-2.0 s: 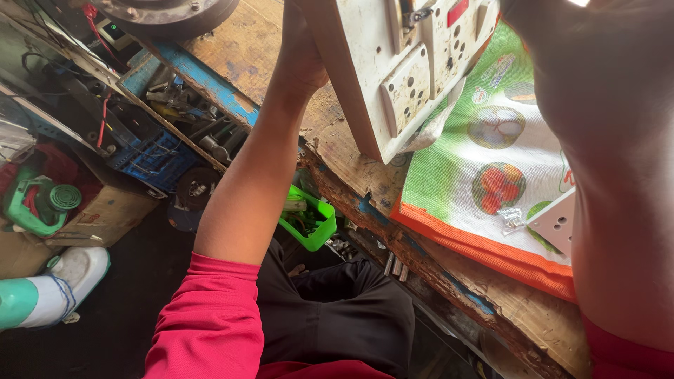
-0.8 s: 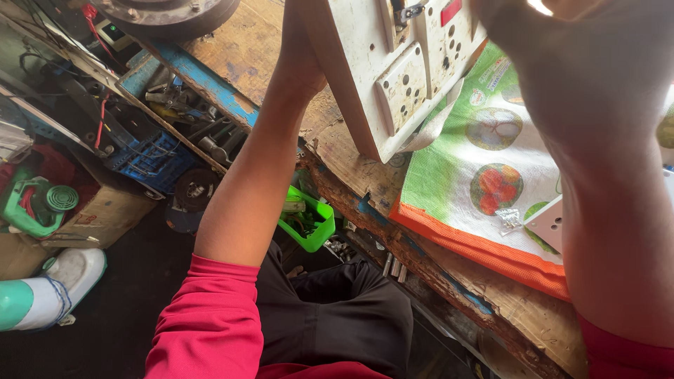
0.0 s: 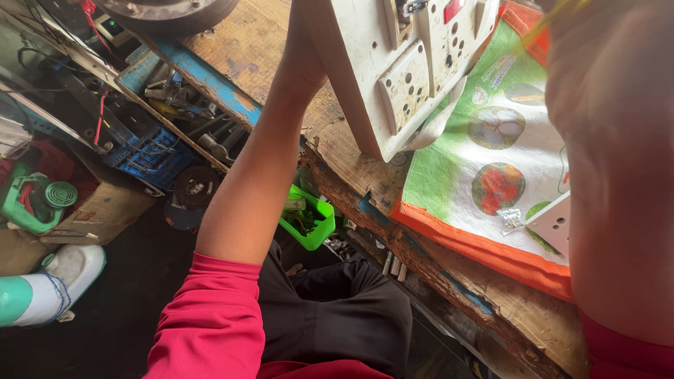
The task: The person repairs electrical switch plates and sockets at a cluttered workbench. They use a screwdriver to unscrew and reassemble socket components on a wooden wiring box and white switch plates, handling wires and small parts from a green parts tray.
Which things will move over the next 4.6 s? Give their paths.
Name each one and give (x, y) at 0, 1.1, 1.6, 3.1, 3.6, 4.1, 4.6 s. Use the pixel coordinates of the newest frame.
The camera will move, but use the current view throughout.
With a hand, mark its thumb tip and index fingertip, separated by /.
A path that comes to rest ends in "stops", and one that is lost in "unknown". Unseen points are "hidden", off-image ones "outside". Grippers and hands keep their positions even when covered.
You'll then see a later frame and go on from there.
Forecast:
white wooden switchboard box: (395, 53) (383, 47) (378, 39) (399, 28) (404, 36) (399, 28) (395, 31)
yellow screwdriver: (548, 23) (478, 52) (435, 44) hidden (486, 13) (404, 82) (448, 31)
old beige switch: (411, 11) (440, 1) (421, 17) (460, 88) stops
left hand: (363, 16)/(370, 6) outside outside outside outside outside outside
right hand: (514, 10)/outside outside (380, 52)/(399, 52) (501, 27)/(520, 25) (423, 41)/(477, 15) (372, 110)/outside (431, 25)/(426, 7)

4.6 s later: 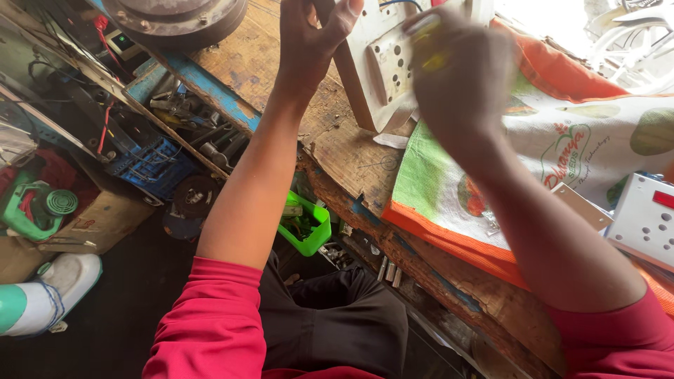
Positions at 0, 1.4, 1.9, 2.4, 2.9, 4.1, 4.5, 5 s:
white wooden switchboard box: (384, 47) (349, 37) (363, 32) (367, 42) (369, 39) outside stops
yellow screwdriver: (430, 47) (364, 49) outside outside (663, 241) (455, 52) (436, 66) (458, 55)
small blue and white carton: hidden (575, 254) (575, 254) (575, 254) (617, 223) (392, 30) (393, 49) (392, 42)
left hand: (354, 8)/outside outside outside outside outside (382, 44)/outside (387, 50)/(406, 11) (384, 50)/(403, 6)
right hand: (415, 42)/(410, 26) (337, 51)/(345, 5) outside/(559, 338) (651, 262)/(662, 227) (600, 262)/(633, 190) (413, 40)/(418, 19) (414, 55)/(417, 8) (410, 33)/(414, 15)

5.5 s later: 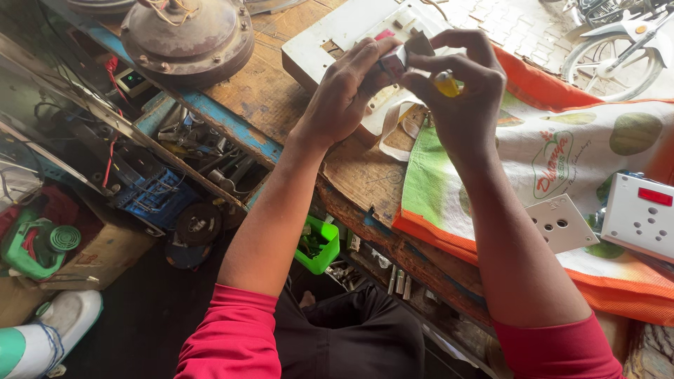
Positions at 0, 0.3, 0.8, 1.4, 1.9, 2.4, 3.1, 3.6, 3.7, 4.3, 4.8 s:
yellow screwdriver: (448, 84) (444, 90) (439, 89) (425, 93) (433, 85) (445, 72) (500, 94) (495, 71) (474, 70) (462, 89) (444, 106)
small blue and white carton: (394, 65) (390, 59) (387, 61) (388, 66) (390, 60) (393, 67) (385, 46) (408, 158) stops
new white switch: hidden hidden hidden hidden hidden hidden (480, 35) (427, 61) (410, 63) (416, 62) (418, 81)
clear and blue plastic wrapper: hidden hidden hidden hidden hidden hidden (478, 31) (419, 60) (405, 60) (415, 57) (414, 78)
left hand: (390, 75)/(398, 36) (387, 69)/(395, 29) (384, 73)/(394, 32) (388, 74)/(395, 38) (386, 73)/(391, 37) (372, 75)/(397, 42) (387, 71)/(382, 29) (419, 86)/(411, 25) (413, 73)/(414, 40) (396, 59)/(398, 47) (401, 79)/(406, 69)
right hand: (403, 77)/(415, 65) (406, 77)/(414, 59) (405, 67)/(402, 35) (408, 74)/(404, 41) (404, 70)/(412, 57) (407, 68)/(405, 78) (512, 44)/(505, 42) (449, 60)/(449, 57) (436, 63)/(437, 53) (448, 51)/(438, 67) (431, 60)/(413, 67)

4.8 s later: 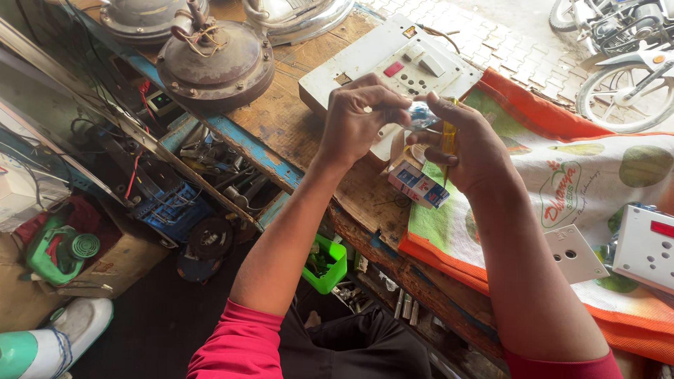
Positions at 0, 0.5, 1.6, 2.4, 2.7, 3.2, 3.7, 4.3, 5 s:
white wooden switchboard box: (388, 72) (388, 72) (388, 72) (388, 72) (388, 72) (388, 72) (388, 72) (386, 86) (422, 85)
yellow screwdriver: (449, 137) (445, 128) (450, 133) (443, 132) (443, 133) (442, 133) (446, 126) (466, 110) (495, 98)
new white switch: (423, 114) (412, 116) (417, 105) (401, 102) (401, 105) (398, 106) (403, 109) (419, 95) (440, 81)
clear and blue plastic wrapper: (419, 112) (403, 107) (349, 91) (298, 101) (279, 105) (267, 114) (440, 346) stops
left hand: (408, 111)/(412, 103) (403, 89)/(395, 91) (341, 62)/(346, 56) (287, 86)/(286, 74) (293, 87)/(276, 84) (285, 81)/(270, 76) (336, 79)/(294, 80) (321, 61)/(313, 83) (361, 50)/(349, 36)
right hand: (436, 96)/(419, 100) (426, 101)/(411, 105) (429, 111)/(421, 97) (418, 108)/(414, 100) (415, 109)/(411, 101) (415, 110)/(411, 101) (415, 124)/(410, 94) (425, 110)/(428, 88) (438, 106)/(466, 58)

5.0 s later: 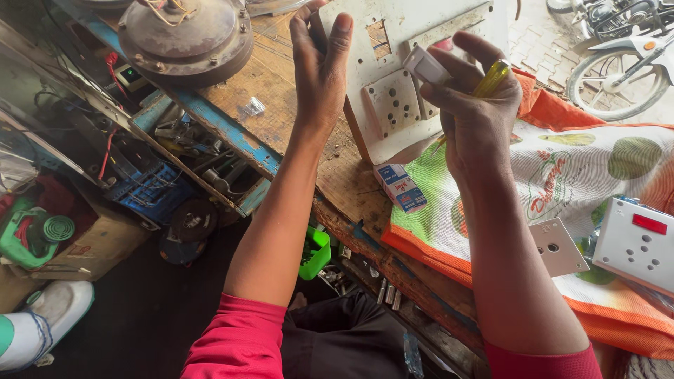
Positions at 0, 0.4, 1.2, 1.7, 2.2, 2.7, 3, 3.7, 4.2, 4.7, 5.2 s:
white wooden switchboard box: (405, 68) (402, 65) (384, 70) (377, 66) (364, 73) (371, 67) (376, 69) (370, 80) stops
yellow screwdriver: (488, 84) (485, 84) (415, 90) (405, 96) (409, 93) (400, 95) (406, 101) (390, 113) (432, 112) (378, 99) (372, 120)
new white switch: (425, 66) (422, 65) (411, 53) (403, 42) (391, 42) (373, 40) (334, 69) stops
small clear screw packet: (252, 107) (252, 107) (252, 107) (252, 107) (252, 107) (252, 107) (252, 107) (284, 97) (313, 87) (344, 77) (346, 89)
left hand: (342, 24)/(330, 7) (349, 29)/(335, 6) (356, 41)/(337, 8) (357, 39)/(339, 15) (356, 42)/(337, 12) (355, 35)/(324, 10) (336, 32)/(308, 25) (256, 99)/(246, 93) (316, 89)/(317, 84) (336, 80)/(342, 66) (339, 92)/(347, 81)
right hand: (426, 92)/(459, 38) (422, 91)/(456, 35) (413, 79)/(391, 61) (414, 90)/(385, 61) (393, 65)/(386, 44) (391, 81)/(373, 54) (397, 95)/(375, 81) (383, 114)/(371, 101) (429, 77)/(406, 77) (390, 109)/(394, 92) (365, 136)/(355, 84)

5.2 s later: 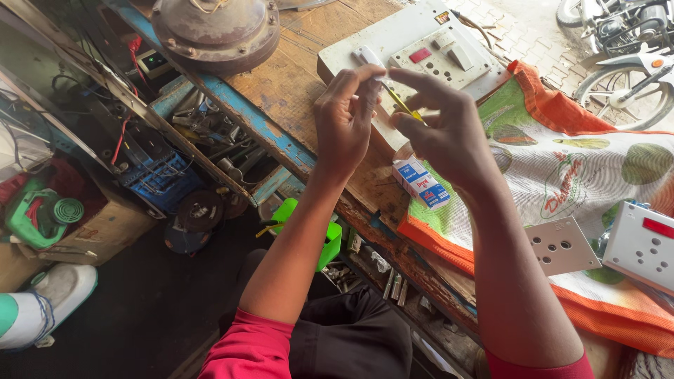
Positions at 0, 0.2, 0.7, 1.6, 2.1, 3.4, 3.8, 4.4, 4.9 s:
yellow screwdriver: (406, 107) (404, 104) (396, 99) (449, 87) (377, 105) (455, 91) (475, 88) (486, 75) (458, 97)
small clear screw packet: (380, 78) (383, 79) (377, 75) (386, 101) (348, 138) hidden hidden (298, 99) (298, 99)
small metal screw: hidden hidden hidden hidden hidden (349, 76) (366, 79) (394, 83) (419, 86)
left hand: (376, 79)/(383, 70) (381, 79)/(388, 61) (373, 82)/(371, 70) (389, 96)/(391, 86) (339, 65)/(346, 66) (368, 71)/(363, 66) (318, 46)/(313, 49) (388, 75)/(382, 72) (413, 88)/(413, 77)
right hand: (398, 122)/(393, 72) (393, 118)/(391, 72) (393, 110)/(390, 70) (404, 94)/(406, 84) (367, 129)/(360, 127) (434, 98)/(438, 92) (453, 102)/(457, 96) (448, 78)/(449, 74) (434, 92)/(429, 82)

